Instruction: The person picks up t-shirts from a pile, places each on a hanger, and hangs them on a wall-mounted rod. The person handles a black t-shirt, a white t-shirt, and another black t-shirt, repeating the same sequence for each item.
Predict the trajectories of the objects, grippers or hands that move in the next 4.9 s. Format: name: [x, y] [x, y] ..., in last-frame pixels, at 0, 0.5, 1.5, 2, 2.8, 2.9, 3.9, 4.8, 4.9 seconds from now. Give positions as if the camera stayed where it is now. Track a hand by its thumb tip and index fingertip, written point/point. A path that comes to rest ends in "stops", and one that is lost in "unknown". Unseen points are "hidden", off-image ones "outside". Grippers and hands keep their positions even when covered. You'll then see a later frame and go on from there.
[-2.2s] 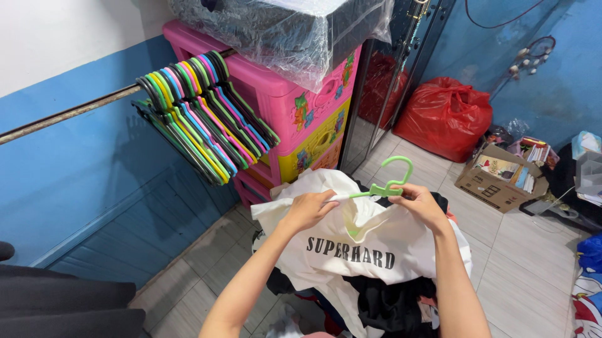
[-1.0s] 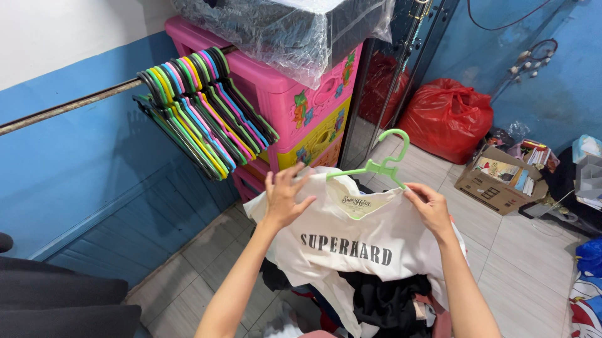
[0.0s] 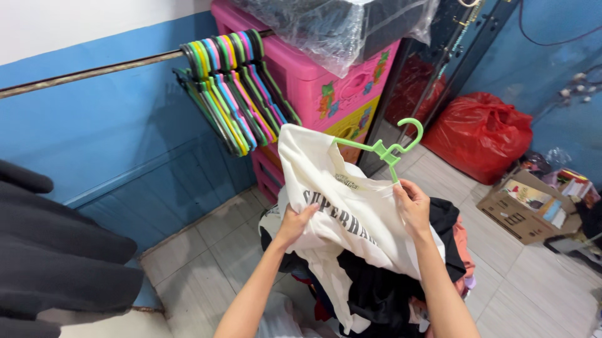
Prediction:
white SUPERHARD t-shirt: [343, 214] [252, 213] [159, 246] [165, 247] [174, 254] [167, 253] [140, 261] [118, 262] [114, 260]
light green hanger: [385, 152] [283, 125] [147, 171] [179, 157] [159, 176] [155, 179] [109, 192] [28, 200] [28, 210]
left hand: [316, 206]/[317, 200] [198, 217]/[195, 200] [24, 267]/[36, 244] [21, 246]/[30, 250] [85, 222]/[91, 222] [73, 221]/[75, 219] [75, 219]/[77, 213] [2, 232]/[4, 226] outside/[0, 233]
right hand: [397, 188]/[396, 181] [302, 160]/[300, 151] [183, 173]/[182, 166] [211, 162]/[209, 155] [194, 175]/[192, 169] [192, 177]/[189, 170] [167, 184]/[165, 187] [214, 179]/[214, 173] [220, 159]/[216, 157]

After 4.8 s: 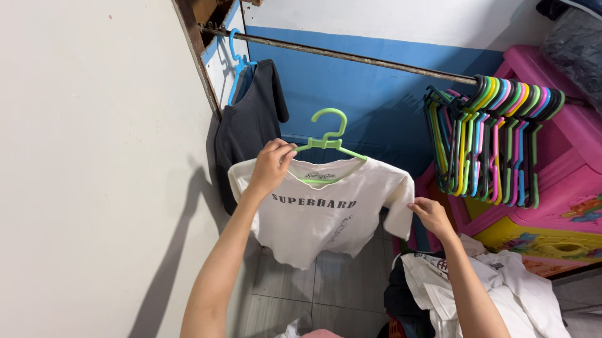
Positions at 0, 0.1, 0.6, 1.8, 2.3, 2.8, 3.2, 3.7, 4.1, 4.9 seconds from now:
white SUPERHARD t-shirt: [315, 214] [315, 211] [321, 223] [347, 200] [293, 164] [260, 156] [256, 149] [258, 147] [263, 157] [265, 150]
light green hanger: [325, 145] [318, 150] [336, 165] [359, 130] [298, 85] [258, 67] [248, 71] [250, 74] stops
left hand: [294, 152]/[295, 149] [288, 157]/[290, 151] [304, 169]/[309, 165] [369, 151]/[371, 145] [296, 105]/[303, 100] [252, 86]/[257, 83] [245, 87]/[248, 83] [246, 95]/[245, 85] [239, 111]/[242, 99] [306, 169]/[298, 144]
right hand: [410, 204]/[411, 198] [430, 192]/[425, 188] [418, 190]/[401, 192] [375, 206]/[375, 203] [292, 156]/[296, 156] [240, 128]/[246, 128] [232, 123]/[237, 124] [232, 123]/[239, 124] [241, 134]/[244, 125] [311, 169]/[326, 149]

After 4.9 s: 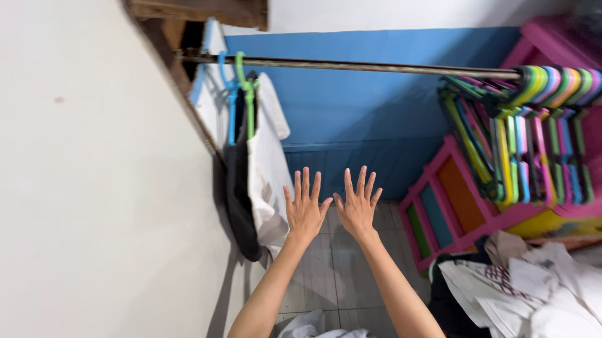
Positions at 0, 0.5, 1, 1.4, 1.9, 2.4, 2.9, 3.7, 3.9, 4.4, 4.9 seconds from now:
white t-shirt with yellow label: [560, 296] [560, 296] [560, 296] [560, 296] [560, 296] outside outside outside outside outside outside
left hand: [331, 199]/[318, 172] [416, 223]/[406, 193] [511, 265]/[503, 230] [548, 295]/[543, 260] [581, 311]/[592, 284] [601, 316]/outside outside outside outside [537, 267]/[553, 265] [531, 285]/[540, 274]
right hand: [335, 196]/[348, 171] [421, 226]/[443, 203] [513, 270]/[546, 251] [553, 300]/[589, 285] outside outside outside outside outside outside outside

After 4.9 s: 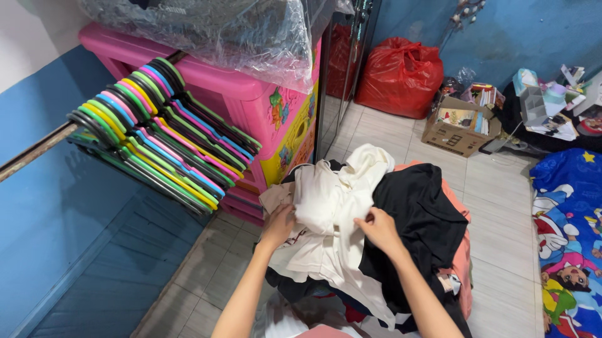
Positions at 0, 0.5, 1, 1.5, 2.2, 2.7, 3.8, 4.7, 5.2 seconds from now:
white t-shirt with yellow label: [337, 202] [348, 207] [360, 218] [365, 233] [332, 222] stops
black LOW N' SLOW t-shirt: [419, 230] [419, 230] [419, 230] [419, 230] [421, 233] [363, 213] [386, 177] [390, 238] [395, 245]
left hand: [294, 218]/[292, 204] [304, 164]/[309, 161] [306, 152]/[310, 158] [395, 189]/[399, 184] [385, 185]/[381, 185] [315, 160]/[320, 158] [320, 150]/[323, 146] [354, 183]/[355, 172] [376, 172]/[376, 164]
right hand: [356, 219]/[365, 218] [401, 173]/[387, 171] [426, 218]/[413, 219] [446, 232]/[462, 221] [464, 233]/[469, 233] [385, 276]/[372, 270] [517, 152]/[499, 134] [413, 187]/[417, 184] [387, 195]/[406, 179]

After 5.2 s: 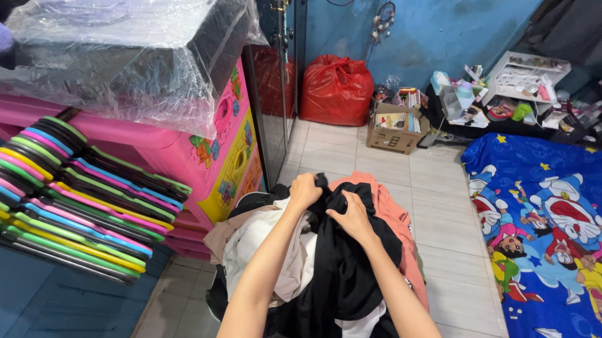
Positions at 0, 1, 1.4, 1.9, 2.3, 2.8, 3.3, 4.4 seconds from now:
black LOW N' SLOW t-shirt: [346, 258] [391, 264] [386, 245] [320, 228] [283, 268] [303, 258] [308, 273] [288, 272]
left hand: [317, 189]/[316, 181] [371, 244]/[380, 215] [367, 213]/[375, 203] [255, 186]/[260, 180] [203, 220]/[225, 217] [242, 244]/[245, 218] [258, 284]/[245, 267] [187, 256]/[182, 241]
right hand: [330, 211]/[344, 191] [441, 249]/[428, 238] [438, 222]/[426, 212] [386, 186]/[369, 174] [294, 250]/[292, 242] [352, 182]/[341, 187] [361, 212]/[354, 196] [367, 177]/[364, 176]

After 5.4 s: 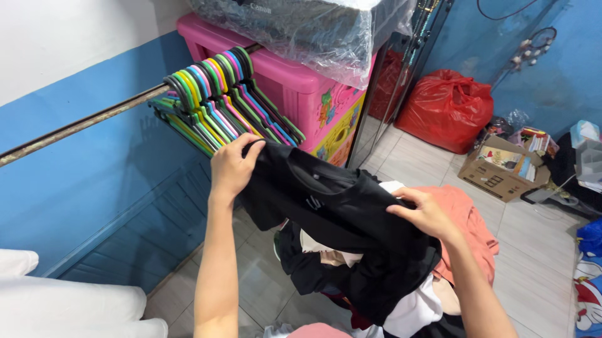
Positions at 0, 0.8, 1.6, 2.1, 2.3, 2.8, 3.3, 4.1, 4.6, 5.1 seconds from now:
black LOW N' SLOW t-shirt: [348, 221] [329, 230] [382, 249] [377, 252] [376, 252] [344, 231] stops
black hanger: hidden hidden hidden hidden hidden hidden [195, 137] [195, 122] [190, 133] [249, 154]
left hand: [262, 140]/[258, 139] [246, 178]/[244, 174] [343, 178]/[339, 175] [344, 187]/[339, 183] [343, 189]/[339, 185] [309, 148]/[307, 137] [204, 147]/[197, 136] [205, 130]/[203, 124] [199, 139]/[192, 131] [207, 170]/[196, 147]
right hand: [391, 209]/[391, 201] [418, 193]/[410, 190] [459, 227]/[460, 225] [433, 221]/[438, 221] [432, 222]/[438, 223] [401, 176]/[403, 165] [285, 166]/[282, 156] [232, 172]/[225, 156] [239, 173]/[237, 163] [317, 179]/[311, 172]

